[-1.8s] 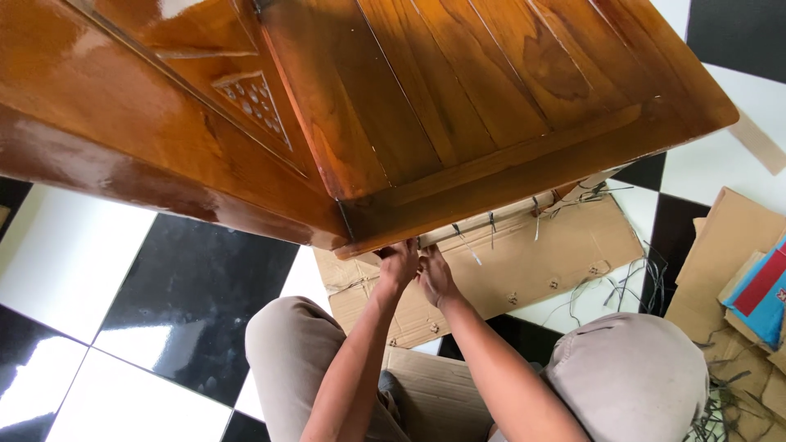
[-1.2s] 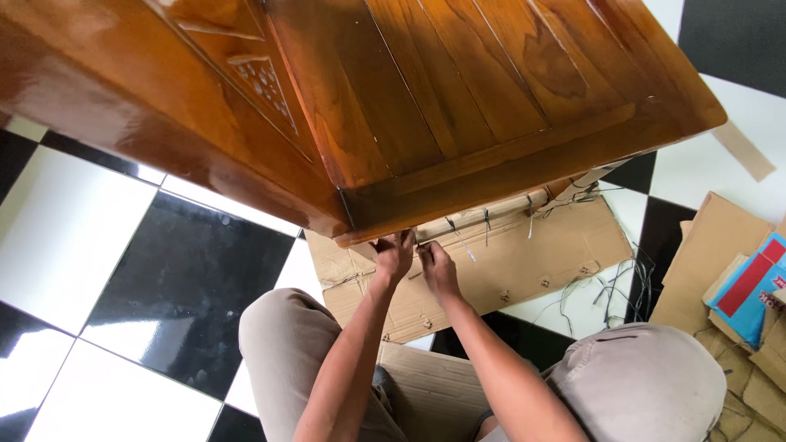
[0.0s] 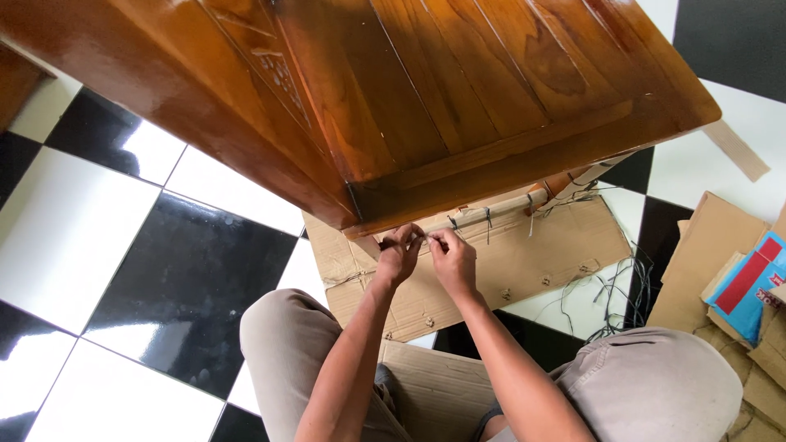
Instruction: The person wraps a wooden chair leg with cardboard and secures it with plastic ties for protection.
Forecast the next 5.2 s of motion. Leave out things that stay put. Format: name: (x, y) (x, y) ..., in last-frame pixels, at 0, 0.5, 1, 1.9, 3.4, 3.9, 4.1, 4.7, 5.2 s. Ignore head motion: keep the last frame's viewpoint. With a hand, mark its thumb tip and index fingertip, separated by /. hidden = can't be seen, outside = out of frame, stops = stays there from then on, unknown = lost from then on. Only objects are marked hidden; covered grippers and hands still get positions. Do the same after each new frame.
left hand: (422, 241)/(422, 237) (422, 239)/(424, 234) (417, 230)/(419, 230) (409, 234)/(406, 229) (424, 229)/(419, 236) stops

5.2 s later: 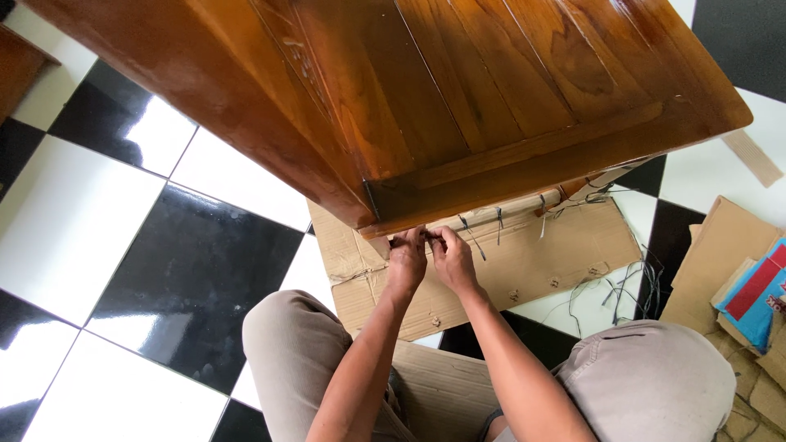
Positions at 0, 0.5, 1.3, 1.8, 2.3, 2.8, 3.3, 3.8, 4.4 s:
left hand: (422, 238)/(425, 233) (424, 236)/(425, 236) (426, 237)/(428, 233) (424, 237)/(426, 235) (420, 234)/(423, 232) (420, 233)/(424, 231) (417, 231)/(421, 225) (435, 251)/(423, 228) (537, 331)/(541, 327)
right hand: (434, 242)/(429, 236) (433, 240)/(430, 236) (430, 236)/(429, 234) (429, 238)/(428, 234) (434, 253)/(433, 252) (433, 257)/(437, 262) (433, 276)/(439, 282) (464, 308)/(469, 314) (545, 364)/(541, 371)

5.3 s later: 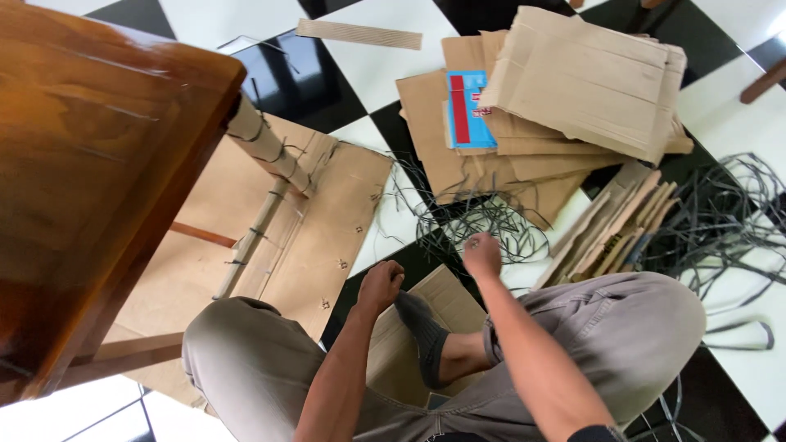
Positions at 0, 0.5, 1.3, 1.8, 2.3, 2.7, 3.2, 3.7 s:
curled corrugated cardboard strip: (598, 221) (598, 221) (583, 226) (555, 209) (419, 192) (392, 216) (377, 215) (343, 213)
rolled cardboard strip: hidden hidden hidden (559, 209) (423, 195) (402, 228) stops
left hand: (399, 277)/(402, 272) (407, 276)/(408, 273) (409, 275)/(411, 271) (408, 274)/(409, 271) (396, 239)/(399, 237) (391, 263)/(381, 248) (387, 262)/(377, 255) (358, 275)/(348, 259)
right hand: (470, 242)/(471, 240) (523, 244)/(544, 253) (526, 272)/(523, 277) (503, 242)/(522, 239) (433, 260)/(435, 260) (391, 286)/(403, 279) (401, 283)/(405, 277) (398, 288)/(407, 269)

